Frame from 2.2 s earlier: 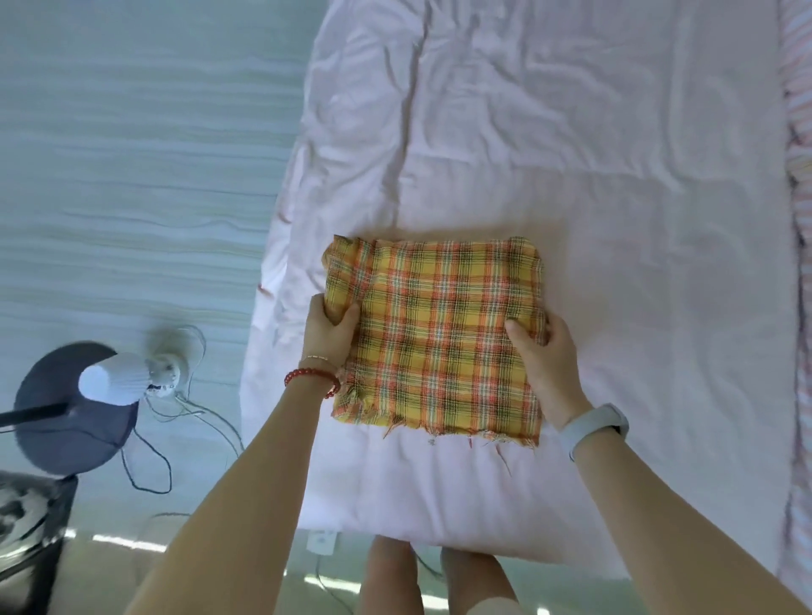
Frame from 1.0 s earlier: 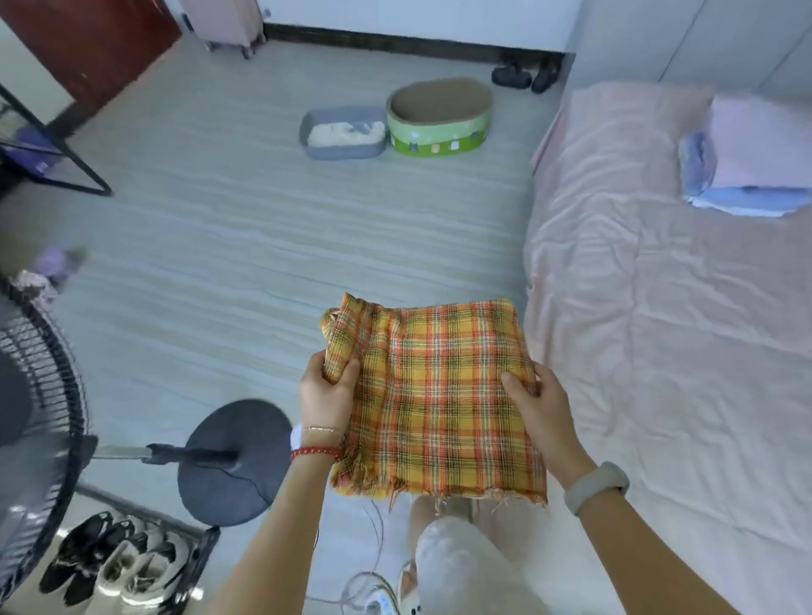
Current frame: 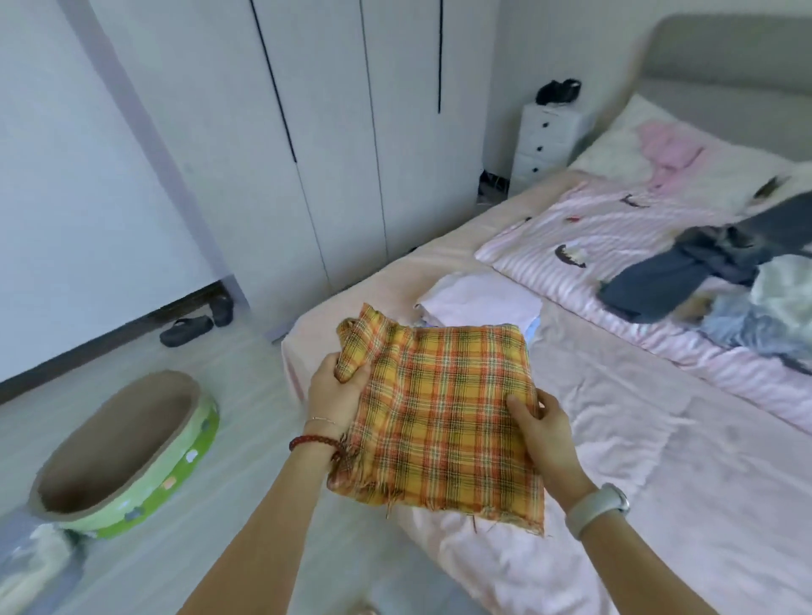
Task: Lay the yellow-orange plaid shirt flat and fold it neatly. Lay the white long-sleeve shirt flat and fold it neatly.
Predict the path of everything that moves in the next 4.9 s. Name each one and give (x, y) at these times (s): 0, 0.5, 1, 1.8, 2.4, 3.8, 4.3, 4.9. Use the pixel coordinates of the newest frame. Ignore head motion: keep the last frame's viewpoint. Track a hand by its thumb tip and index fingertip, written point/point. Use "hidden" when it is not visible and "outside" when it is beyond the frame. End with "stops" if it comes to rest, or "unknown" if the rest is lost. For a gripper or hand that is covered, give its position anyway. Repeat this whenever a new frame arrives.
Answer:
yellow-orange plaid shirt: (439, 416) (471, 336) (477, 305) (476, 302) (484, 311) stops
left hand: (368, 360)/(360, 356) (444, 272)/(441, 272) (452, 258)/(448, 267) (475, 289)/(481, 281) (654, 427)/(665, 418) outside outside outside
right hand: (506, 392)/(519, 386) (523, 334)/(534, 340) (516, 300)/(531, 309) (514, 292)/(524, 287) (708, 507)/(717, 507) unknown

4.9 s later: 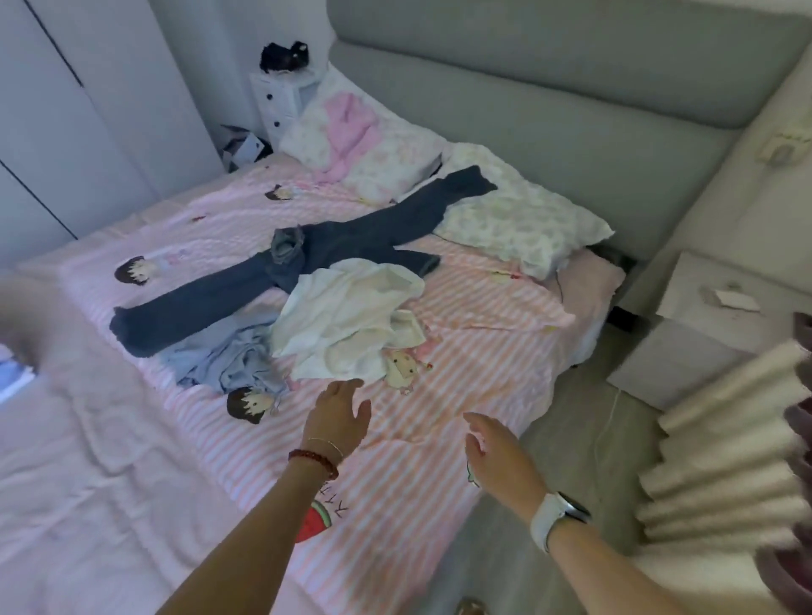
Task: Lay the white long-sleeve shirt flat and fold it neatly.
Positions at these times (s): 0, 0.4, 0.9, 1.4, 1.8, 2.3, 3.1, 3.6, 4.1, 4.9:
white long-sleeve shirt: (346, 317) (346, 317) (352, 311) (360, 344) (382, 385) (391, 436) (382, 470) (318, 507) (145, 417) outside
left hand: (365, 398)/(359, 378) (370, 324)/(352, 303) (391, 343)/(397, 338) (387, 351)/(355, 330) (413, 440)/(410, 431) (399, 419)/(378, 404) (366, 452)/(362, 445) (238, 450)/(189, 401) outside outside
right hand: (464, 432)/(460, 409) (436, 329)/(431, 315) (402, 315)/(394, 278) (443, 401)/(451, 412) (389, 348)/(385, 331) (429, 382)/(415, 373) (394, 442)/(391, 437) (237, 417)/(232, 419) (74, 221)/(85, 222) unknown

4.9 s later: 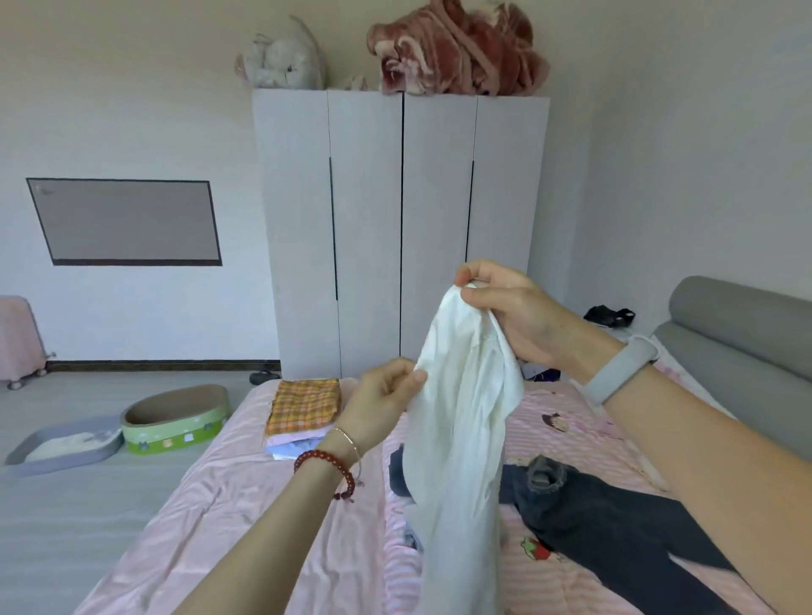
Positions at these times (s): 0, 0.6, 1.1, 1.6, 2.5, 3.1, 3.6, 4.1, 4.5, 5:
white long-sleeve shirt: (459, 457) (439, 521) (279, 507) (218, 526) outside outside outside outside outside outside
left hand: (422, 372)/(422, 386) (378, 386)/(351, 372) (132, 310)/(141, 324) (97, 367)/(111, 360) outside outside outside outside outside outside
right hand: (454, 297)/(455, 286) (447, 382)/(451, 383) (326, 315)/(327, 321) (256, 336)/(250, 336) outside outside outside outside outside outside

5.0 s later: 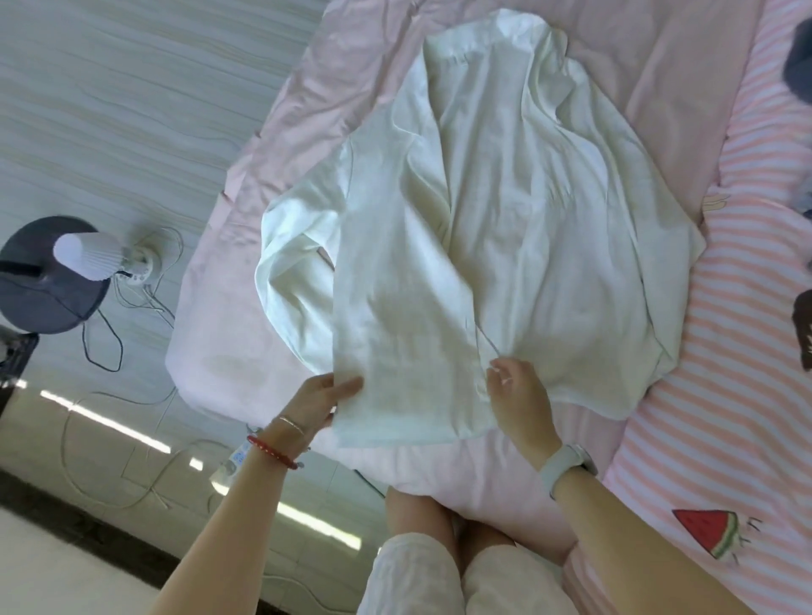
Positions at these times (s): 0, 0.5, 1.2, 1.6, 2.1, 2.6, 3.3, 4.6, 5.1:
white long-sleeve shirt: (476, 241) (479, 242) (473, 244) (473, 245) (472, 256) (470, 247) (471, 251) (467, 262) (485, 269)
left hand: (362, 379)/(370, 378) (357, 380)/(342, 366) (295, 370)/(295, 378) (285, 371)/(282, 376) (366, 376)/(351, 339) (523, 352)/(529, 306) (517, 314)/(514, 300) (458, 325)/(470, 327) (538, 381)/(507, 366)
right hand: (488, 372)/(486, 366) (442, 381)/(446, 392) (524, 360)/(510, 357) (472, 367)/(470, 380) (544, 382)/(549, 363) (660, 315)/(721, 291) (615, 322)/(617, 316) (584, 360)/(588, 375) (676, 410)/(683, 414)

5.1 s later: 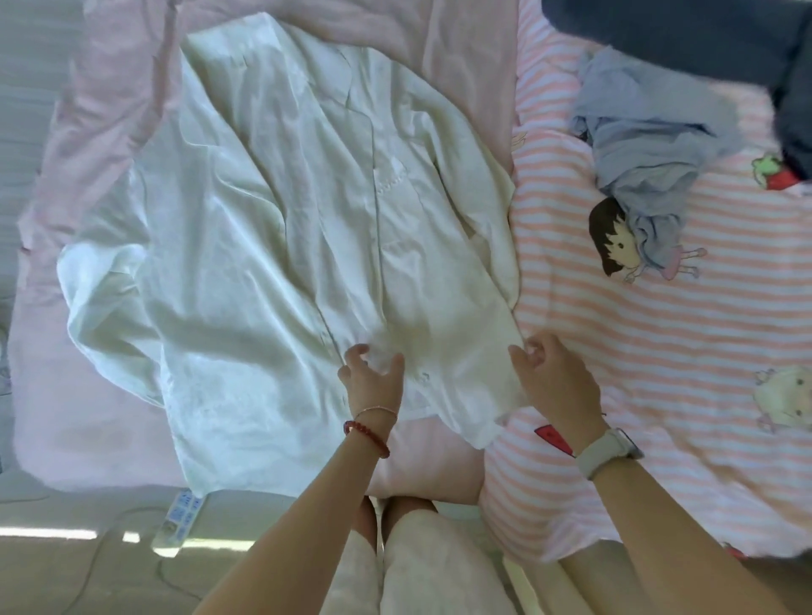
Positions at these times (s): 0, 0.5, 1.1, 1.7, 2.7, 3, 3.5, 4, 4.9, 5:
white long-sleeve shirt: (317, 260) (321, 256) (315, 261) (313, 268) (329, 286) (318, 267) (312, 258) (308, 264) (298, 269) (292, 264)
left hand: (399, 354)/(372, 347) (393, 341)/(396, 355) (327, 347)/(338, 361) (312, 366)/(320, 372) (255, 156)/(271, 149) (249, 136)/(255, 144) (224, 119)/(232, 124) (209, 102)/(220, 107) (178, 88)/(176, 89) (172, 80)/(169, 79)
right hand: (514, 344)/(525, 344) (515, 348)/(522, 351) (515, 377)/(520, 391) (521, 392)/(527, 376) (333, 140)/(346, 135) (331, 136)/(332, 136) (309, 161)/(296, 161) (302, 252)/(310, 250) (245, 205)/(253, 175) (235, 216)/(243, 209)

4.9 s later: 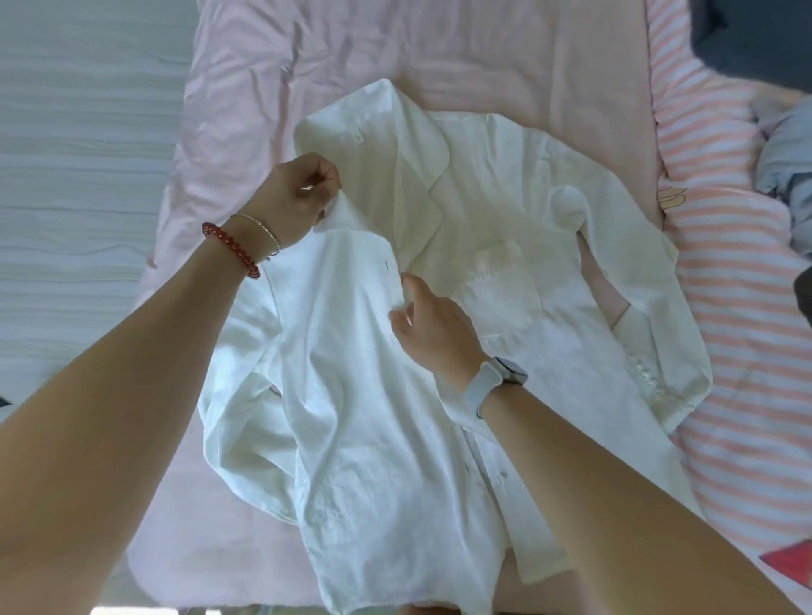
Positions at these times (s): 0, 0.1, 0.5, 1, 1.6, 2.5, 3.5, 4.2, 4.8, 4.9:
white long-sleeve shirt: (431, 355) (427, 351) (431, 346) (450, 343) (439, 342) (462, 360) (553, 336) (564, 411) (425, 378) (427, 374)
left hand: (328, 183)/(335, 189) (321, 174)/(329, 178) (346, 175)/(358, 175) (390, 220)/(387, 193) (453, 348)/(434, 299) (514, 380)/(501, 353) (764, 280)/(763, 238) (376, 261)/(426, 283) (288, 396)/(277, 388) (238, 420)/(206, 417)
right hand: (396, 302)/(397, 265) (391, 318)/(391, 305) (457, 423)/(464, 447) (495, 467)/(495, 472) (525, 536)/(552, 566) (716, 347)/(715, 351) outside (569, 343)/(554, 332) (401, 412)/(380, 371) (372, 433)/(347, 393)

